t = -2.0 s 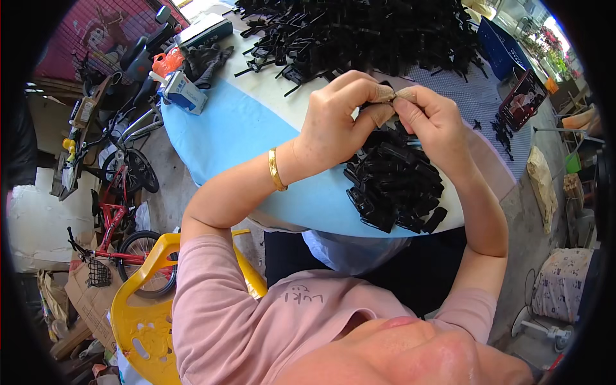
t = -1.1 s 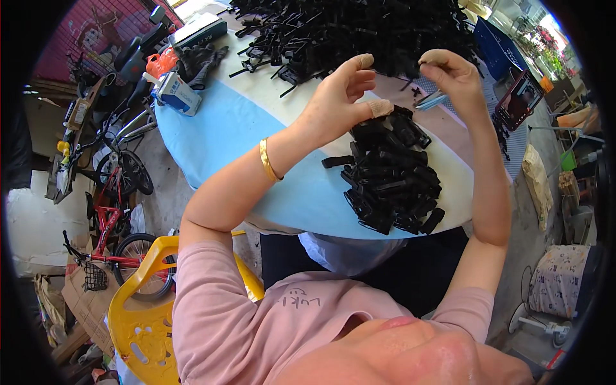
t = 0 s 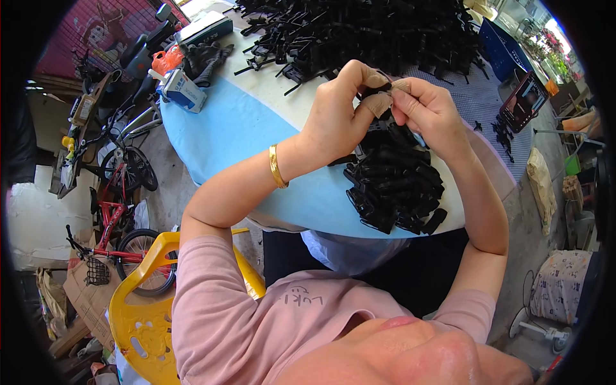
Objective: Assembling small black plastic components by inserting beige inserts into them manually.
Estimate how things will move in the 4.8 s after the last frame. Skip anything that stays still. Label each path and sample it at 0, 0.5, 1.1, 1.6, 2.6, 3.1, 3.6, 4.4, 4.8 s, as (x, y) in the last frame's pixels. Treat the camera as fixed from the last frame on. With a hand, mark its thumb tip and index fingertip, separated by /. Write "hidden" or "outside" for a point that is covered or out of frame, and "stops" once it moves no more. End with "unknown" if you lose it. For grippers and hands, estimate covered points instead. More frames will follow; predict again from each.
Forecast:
small blue-handled metal tool: (419, 139) (414, 93) (422, 128) (424, 135) (417, 148) (450, 79) (446, 71) (435, 100) (424, 128)
black plastic component: (376, 90) (361, 71) (386, 95) (386, 99) (381, 96) (432, 138) (428, 136) (428, 136) hidden
black plastic component: hidden hidden hidden hidden hidden hidden (429, 66) (395, 88) (387, 77)
left hand: (385, 99)/(376, 83) (351, 60)/(365, 41) (375, 80)/(394, 63) (395, 119)/(401, 86) (387, 111)/(388, 89) (412, 185)/(433, 131) (396, 102)/(402, 96) (390, 104)/(396, 69) (382, 91)/(384, 69)
right hand: (394, 92)/(384, 96) (401, 102)/(401, 85) (410, 106)/(413, 94) (396, 103)/(398, 94) (397, 106)/(385, 106) (456, 82)/(454, 75) (436, 73)/(446, 69) (396, 105)/(392, 100) (404, 87)/(397, 86)

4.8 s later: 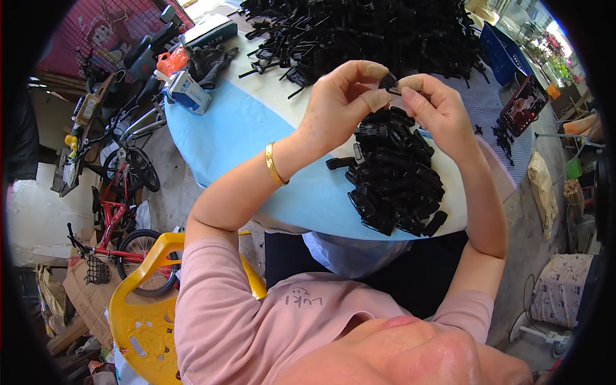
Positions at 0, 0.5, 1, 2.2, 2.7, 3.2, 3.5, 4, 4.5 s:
small blue-handled metal tool: (424, 132) hidden hidden (422, 138) (417, 141) (449, 58) (448, 62) (405, 95) (419, 132)
black plastic component: (388, 82) (386, 89) (379, 93) (382, 90) (381, 98) (429, 144) (428, 138) hidden hidden
black plastic component: hidden hidden hidden hidden hidden hidden (433, 67) (376, 88) (375, 88)
left hand: (383, 95)/(385, 74) (383, 102)/(383, 79) (386, 102)/(384, 88) (391, 110)/(393, 81) (389, 114)/(387, 93) (408, 168)/(427, 128) (400, 133)/(407, 97) (393, 113)/(378, 50) (386, 101)/(391, 73)
right hand: (405, 91)/(397, 90) (402, 96)/(396, 101) (396, 102)/(391, 107) (402, 97)/(393, 98) (396, 102)/(388, 105) (442, 61)/(447, 56) (441, 63)/(448, 61) (387, 101)/(392, 105) (398, 93)/(384, 89)

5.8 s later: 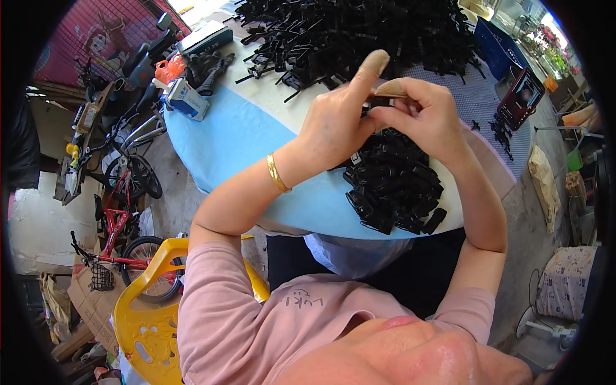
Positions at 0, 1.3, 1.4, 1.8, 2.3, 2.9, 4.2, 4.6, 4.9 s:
small blue-handled metal tool: (397, 100) (411, 135) (412, 138) (417, 143) (439, 70) (396, 104) (413, 97) (421, 136) (418, 142)
black plastic component: (377, 101) (376, 89) (376, 90) (372, 98) (419, 141) hidden hidden hidden hidden
black plastic component: hidden hidden hidden hidden hidden (373, 75) (368, 83) (388, 101) (375, 91)
left hand: (381, 116)/(382, 54) (383, 103)/(378, 78) (382, 105)/(379, 80) (379, 105)/(379, 91) (403, 153)/(413, 134) (363, 80)/(370, 50) (359, 73)/(373, 61) (390, 116)/(398, 83) (384, 112)/(385, 83)
right hand: (381, 112)/(380, 88) (397, 96)/(390, 96) (395, 98)/(388, 100) (394, 100)/(389, 103) (440, 71)/(446, 69) (385, 111)/(387, 102) (394, 107)/(400, 91) (390, 100)/(395, 96) (395, 96)/(385, 99)

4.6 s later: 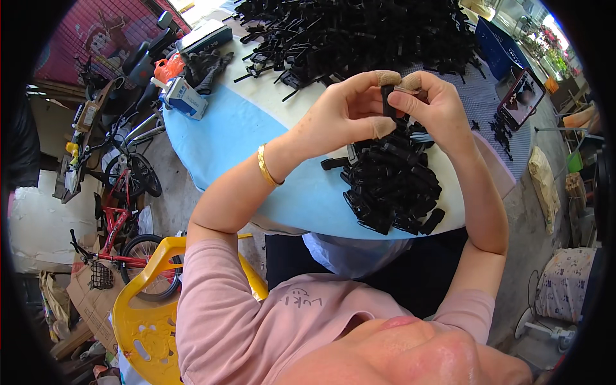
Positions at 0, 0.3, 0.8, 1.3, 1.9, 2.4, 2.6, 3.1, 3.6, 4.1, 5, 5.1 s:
small blue-handled metal tool: (421, 136) (418, 142) (441, 90) (452, 63) (427, 118) (416, 124) (412, 128) (409, 131) (407, 80) (419, 135) (417, 136) (435, 122)
black plastic component: (388, 100) (375, 90) (371, 96) (422, 139) (422, 137) (422, 137) hidden hidden hidden hidden hidden hidden
black plastic component: hidden hidden hidden hidden (404, 97) (380, 85) (379, 83) (373, 90) (352, 70) (382, 100) (373, 91) (380, 98)
left hand: (390, 116)/(398, 82) (383, 111)/(385, 82) (379, 106)/(377, 86) (403, 174)/(423, 133) (379, 98)/(388, 75) (382, 102)/(374, 91) (379, 100)/(373, 79) (383, 102)/(373, 87) (351, 66)/(364, 49) (385, 117)/(392, 81) (380, 104)/(378, 75) (385, 113)/(386, 76)
right hand: (390, 100)/(395, 96) (394, 96)/(385, 98) (391, 99)/(381, 99) (451, 65)/(452, 52) (420, 102)/(415, 90) (404, 88)/(398, 84) (396, 90)/(392, 92) (394, 96)/(390, 97) (394, 98)/(397, 80) (386, 103)/(393, 95) (392, 89)/(383, 88) (415, 72)/(409, 68)

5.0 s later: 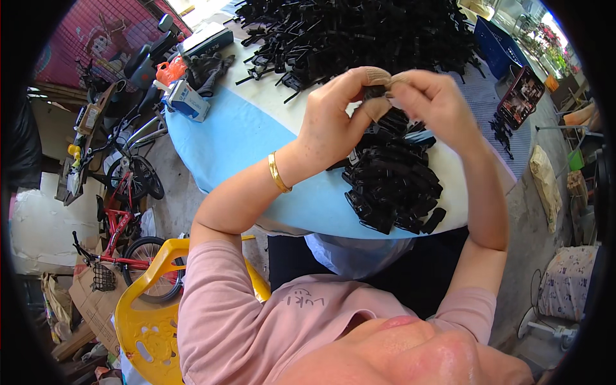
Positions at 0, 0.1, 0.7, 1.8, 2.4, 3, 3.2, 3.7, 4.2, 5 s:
small blue-handled metal tool: (420, 136) (437, 122) (437, 66) (411, 94) (404, 90) (397, 86) (399, 93) (421, 132) (435, 100) (443, 75)
black plastic component: (375, 91) (382, 98) (425, 133) hidden hidden hidden hidden hidden hidden hidden
black plastic component: hidden hidden (425, 74) (377, 86) (370, 88) (372, 96) (374, 98) (395, 116) (375, 90) (418, 157)
left hand: (382, 104)/(380, 75) (387, 113)/(388, 77) (387, 119)/(392, 62) (386, 110)/(384, 58) (382, 104)/(383, 76) (385, 112)/(381, 55) (388, 121)/(387, 55) (387, 121)/(385, 110) (385, 104)/(376, 82) (407, 187)/(425, 146)
right hand: (394, 89)/(385, 89) (416, 72)/(410, 69) (433, 70)/(436, 73) (387, 105)/(391, 100) (391, 95)/(378, 92) (386, 106)/(385, 90) (389, 101)/(388, 84) (404, 113)/(389, 91) (394, 98)/(390, 99) (440, 77)/(444, 71)

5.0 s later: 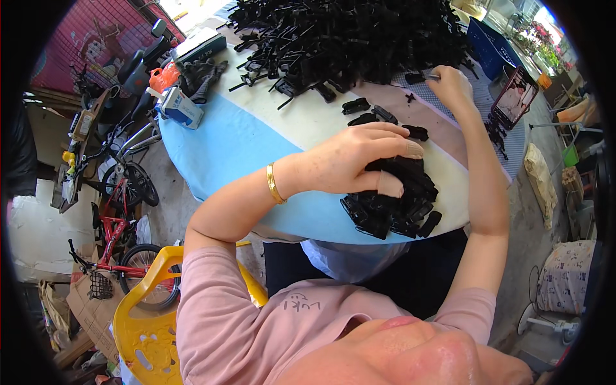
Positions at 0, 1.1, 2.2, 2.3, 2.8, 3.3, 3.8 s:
small blue-handled metal tool: (433, 77) hidden (421, 130) (419, 102) (406, 129) (418, 76) (423, 49)
black plastic component: (415, 78) (364, 88) (392, 109) (390, 125) (378, 92) (366, 99) (410, 156)
left hand: (399, 192)/(416, 150) (370, 104)/(371, 77) (362, 133)/(379, 86) (362, 133)/(381, 110) (371, 109)/(368, 100) (372, 109)/(367, 95) (399, 178)/(419, 142)
right hand: (430, 79)/(434, 72) (378, 93)/(370, 94) (406, 113)/(405, 103) (402, 122)/(401, 109) (393, 99)/(391, 99) (384, 103)/(380, 109) (412, 49)/(423, 47)

